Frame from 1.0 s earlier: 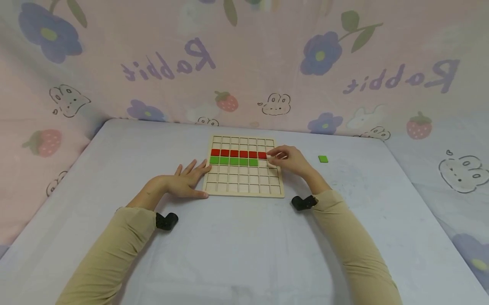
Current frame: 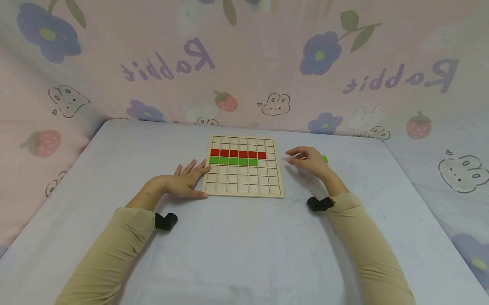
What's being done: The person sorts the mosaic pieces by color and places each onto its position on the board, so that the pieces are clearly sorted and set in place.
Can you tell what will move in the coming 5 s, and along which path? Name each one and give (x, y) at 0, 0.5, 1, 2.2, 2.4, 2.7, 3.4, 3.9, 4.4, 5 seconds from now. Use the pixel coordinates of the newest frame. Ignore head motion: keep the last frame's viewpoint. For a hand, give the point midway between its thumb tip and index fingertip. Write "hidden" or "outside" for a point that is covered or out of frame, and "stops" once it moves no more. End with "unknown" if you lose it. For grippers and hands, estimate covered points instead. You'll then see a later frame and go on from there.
green square mosaic tile: (325, 158) hidden hidden (323, 160) (321, 161) (318, 162) (312, 165) (307, 166) (300, 165) (292, 163)
right hand: (290, 157) (301, 157) (309, 157) (321, 161) (322, 162) (320, 162) (314, 165) (309, 165) (302, 165) (293, 162)

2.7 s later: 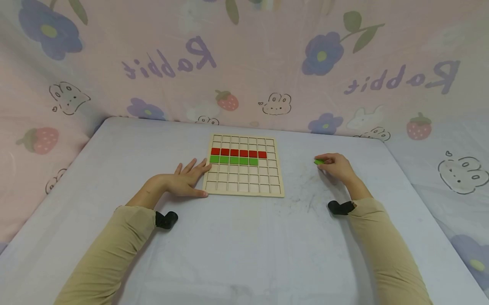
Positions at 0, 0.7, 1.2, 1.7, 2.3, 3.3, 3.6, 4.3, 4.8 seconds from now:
green square mosaic tile: (319, 162) (312, 165) (308, 166) (300, 165) (292, 163) (279, 161) (273, 162) (265, 163) (264, 162)
right hand: (321, 162) (314, 165) (309, 165) (302, 165) (294, 162) (279, 161) (275, 162) (267, 162) (269, 162)

